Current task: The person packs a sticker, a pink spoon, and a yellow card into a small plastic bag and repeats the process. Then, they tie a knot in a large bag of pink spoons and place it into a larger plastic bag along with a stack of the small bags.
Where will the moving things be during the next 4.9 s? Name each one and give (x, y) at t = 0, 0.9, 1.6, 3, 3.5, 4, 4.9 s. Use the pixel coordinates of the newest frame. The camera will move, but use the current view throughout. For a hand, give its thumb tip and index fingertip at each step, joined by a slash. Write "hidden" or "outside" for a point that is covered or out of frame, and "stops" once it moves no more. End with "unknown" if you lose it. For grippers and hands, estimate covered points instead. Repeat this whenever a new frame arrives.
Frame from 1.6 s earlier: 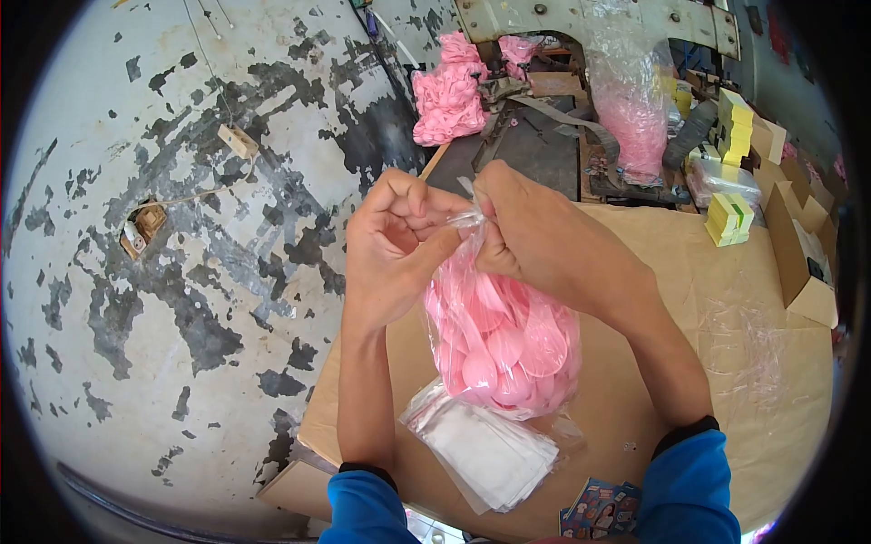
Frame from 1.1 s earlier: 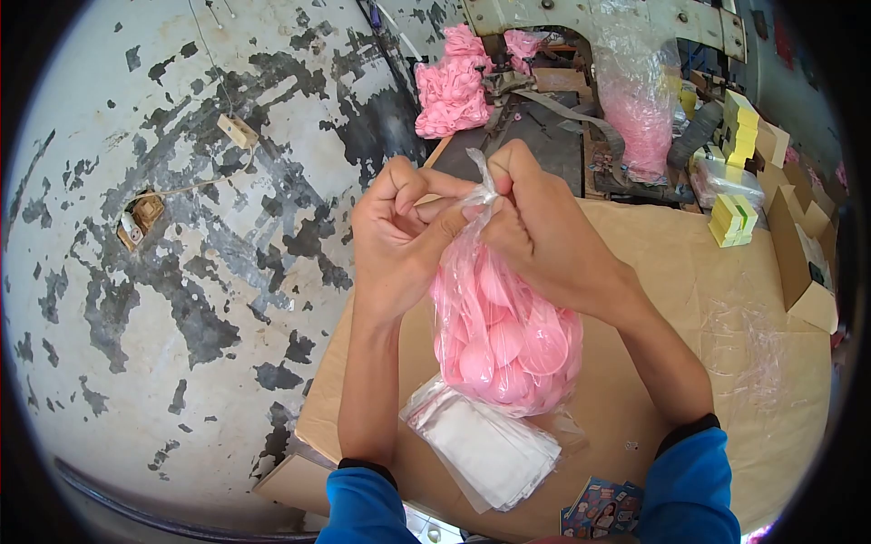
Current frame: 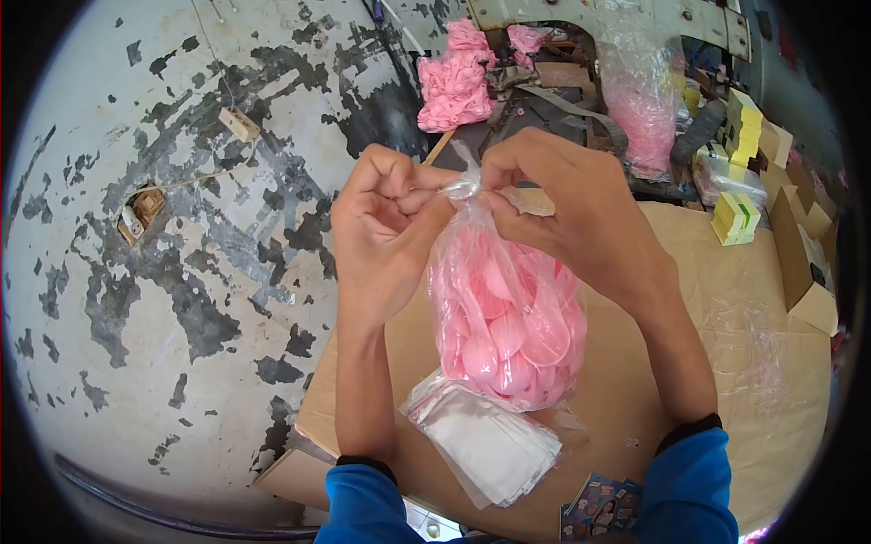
large clear bag of pink spoons: (506, 320) (510, 319) (508, 311) (514, 311) (511, 313) (517, 312) (412, 287)
left hand: (447, 195)/(408, 188) (462, 192)/(427, 192) (452, 191)/(438, 188) (460, 202)/(478, 182) (457, 199)/(467, 185) (462, 188)/(456, 163) (243, 173)/(271, 171)
right hand: (497, 208)/(503, 177) (489, 193)/(514, 180) (528, 192)/(511, 168) (514, 174)/(522, 173) (531, 176)/(511, 157) (503, 197)/(524, 171) (470, 232)/(448, 203)

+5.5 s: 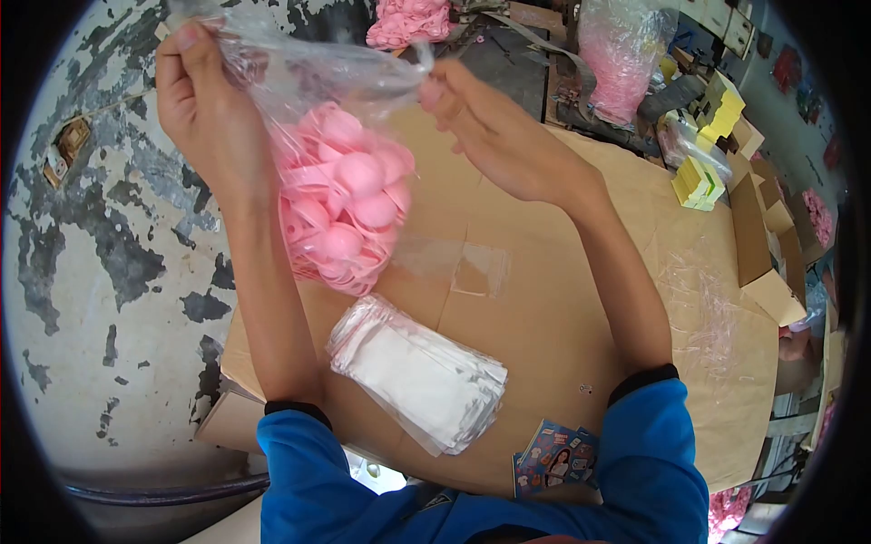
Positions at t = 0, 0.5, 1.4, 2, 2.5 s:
large clear bag of pink spoons: (338, 184) (291, 186) (266, 222) (288, 255) (278, 242)
single small clear plastic bag: (452, 267) (445, 275) (408, 303) (383, 430) (403, 443)
left hand: (189, 29)/(223, 32) (97, 111)/(122, 93) (56, 155)/(59, 140) (76, 132)/(83, 119) (81, 121)/(91, 107)
right hand: (413, 124)/(408, 97) (441, 291)/(438, 254) (403, 347)/(413, 315) (407, 457)/(404, 427) (435, 488)/(423, 478)

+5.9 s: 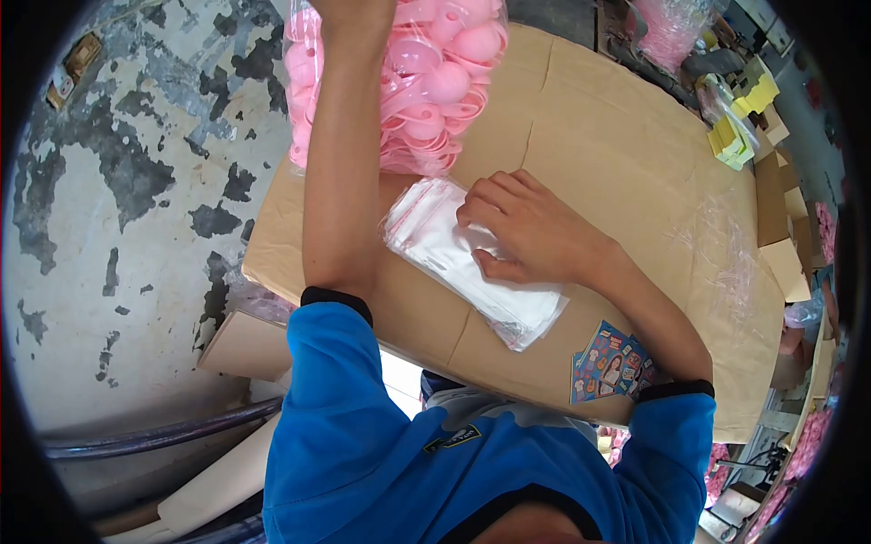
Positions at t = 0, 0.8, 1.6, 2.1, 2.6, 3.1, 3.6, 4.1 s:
large clear bag of pink spoons: (422, 82) (428, 45) (480, 89) (488, 122) (581, 110) stops
right hand: (484, 250)/(473, 222) (622, 102)/(629, 68) (613, 108)/(613, 88) (601, 104)/(607, 98) (630, 156)/(634, 158) (496, 261)/(497, 203) (461, 258)/(492, 211) (456, 271)/(473, 223)

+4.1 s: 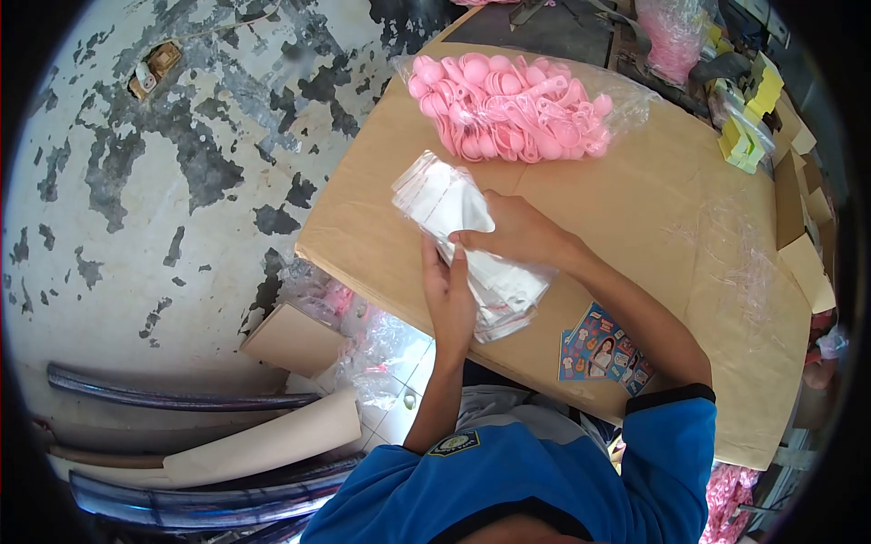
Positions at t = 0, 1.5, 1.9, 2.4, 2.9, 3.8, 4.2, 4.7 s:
stack of small clear plastic bags: (465, 245) (446, 236) (459, 182) (601, 127) (510, 150) (447, 211) (470, 170) (453, 217)
single small clear plastic bag: hidden hidden hidden (504, 259) (462, 248) hidden hidden hidden
left hand: (463, 246)/(441, 218) (428, 260)/(407, 240) (407, 257)/(435, 222) (485, 256)/(452, 220) (437, 229)/(457, 215) (427, 222)/(444, 203) (425, 231)/(433, 210) (455, 266)/(434, 230)
right hand: (456, 242)/(478, 212) (443, 243)/(451, 184) (460, 192)/(480, 120) (584, 66)/(594, 22) (506, 155)/(516, 90) (473, 241)/(465, 197) (512, 207)/(496, 159) (475, 272)/(489, 218)

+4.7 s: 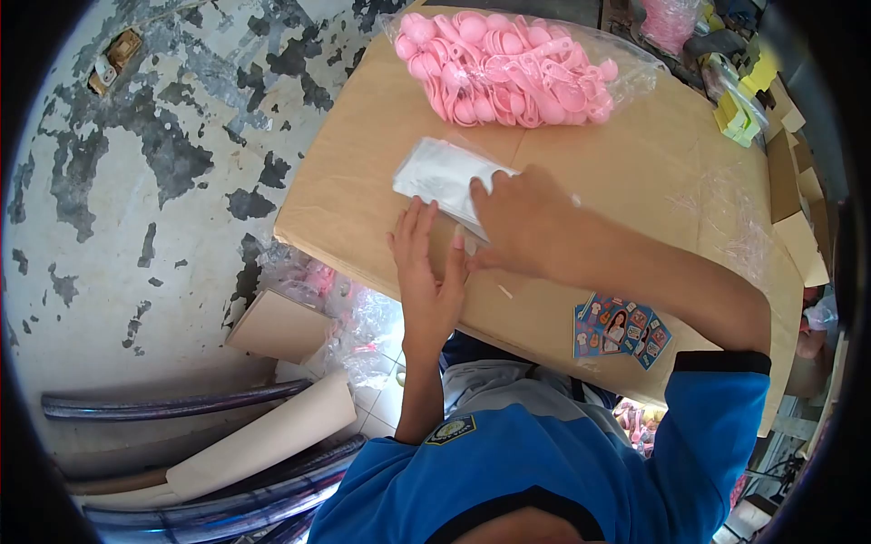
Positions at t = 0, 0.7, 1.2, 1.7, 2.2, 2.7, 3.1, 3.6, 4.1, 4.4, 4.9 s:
stack of small clear plastic bags: (460, 188) (554, 208) (554, 208) (554, 208) (554, 208) (554, 208) (478, 175) (510, 106) (536, 76) (539, 54) (548, 113)
single small clear plastic bag: hidden (476, 137) (424, 165) (429, 178) (451, 149) hidden hidden hidden hidden hidden hidden
left hand: (459, 242)/(433, 203) (499, 216)/(478, 176) (501, 157)/(485, 128) (500, 160)/(482, 143) (527, 194)/(506, 151) (480, 242)/(468, 210) (473, 241)/(464, 208) (473, 238)/(469, 210) (472, 160)/(486, 155) (477, 155)/(470, 142) (450, 170)/(458, 179)
right hand: (481, 247)/(493, 188) (529, 145)/(523, 141) (546, 182)/(540, 174) (539, 185)/(542, 181) (533, 183)/(526, 172) (516, 171)/(522, 157) (506, 173)/(510, 162) (534, 123)/(534, 103) (529, 128)/(515, 91) (525, 128)/(509, 103) (528, 134)/(515, 107)

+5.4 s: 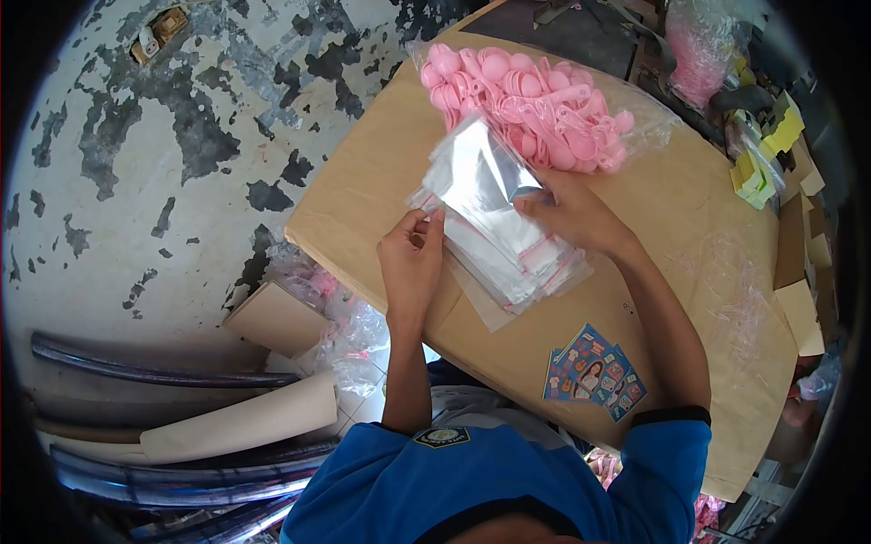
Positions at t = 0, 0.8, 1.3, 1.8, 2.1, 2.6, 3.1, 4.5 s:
stack of small clear plastic bags: (501, 204) (606, 235) (617, 229) (577, 218) (629, 251) (508, 200) (469, 226) (462, 263)
left hand: (440, 217)/(433, 218) (559, 264)/(585, 240) (536, 232)/(536, 206) (433, 186)/(474, 165) (480, 207)/(515, 194) (548, 267)/(506, 187) (410, 224)/(462, 178) (343, 215)/(390, 188)
right hand: (521, 208)/(516, 181) (608, 168)/(570, 163) (578, 179)/(553, 171) (590, 214)/(571, 171) (635, 231)/(619, 188) (540, 256)/(527, 211) (503, 229)/(504, 179) (482, 261)/(481, 257)

